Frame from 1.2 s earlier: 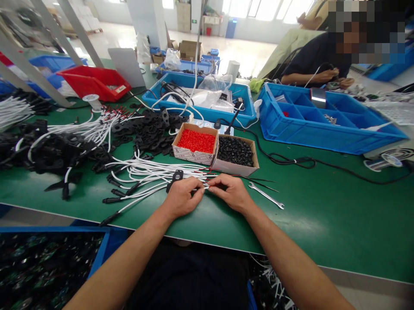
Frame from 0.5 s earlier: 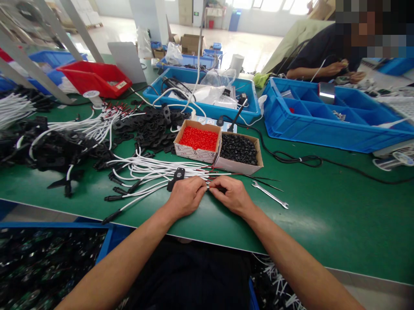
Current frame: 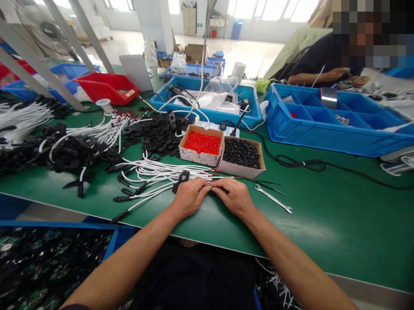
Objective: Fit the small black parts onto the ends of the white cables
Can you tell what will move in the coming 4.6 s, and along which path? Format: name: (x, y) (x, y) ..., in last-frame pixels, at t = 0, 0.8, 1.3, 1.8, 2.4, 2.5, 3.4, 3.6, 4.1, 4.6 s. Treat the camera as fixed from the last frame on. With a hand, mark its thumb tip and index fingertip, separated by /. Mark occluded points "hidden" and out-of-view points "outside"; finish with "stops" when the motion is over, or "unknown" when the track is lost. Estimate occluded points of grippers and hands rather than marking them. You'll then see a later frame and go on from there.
white cable with black bracket: (183, 182) (149, 157) (124, 167) (85, 128) (56, 144) stops
flat black plastic bracket: hidden hidden hidden hidden hidden hidden (237, 170) (236, 168) (230, 164) (221, 167)
left hand: (210, 188)/(211, 189) (146, 144)/(151, 146) (102, 123)/(116, 127) (113, 101)/(104, 106) (164, 149)/(162, 149) (159, 144)/(159, 145) (199, 178)/(200, 173) (197, 176)/(197, 175) (190, 181)/(194, 179) (192, 177)/(194, 179)
right hand: (215, 189)/(212, 188) (205, 194)/(197, 180) (200, 192)/(197, 171) (202, 190)/(203, 173) (204, 190)/(203, 175) (204, 190)/(203, 175) (243, 168)/(235, 167) (240, 167)/(231, 171) (233, 168)/(227, 169) (223, 174)/(221, 171)

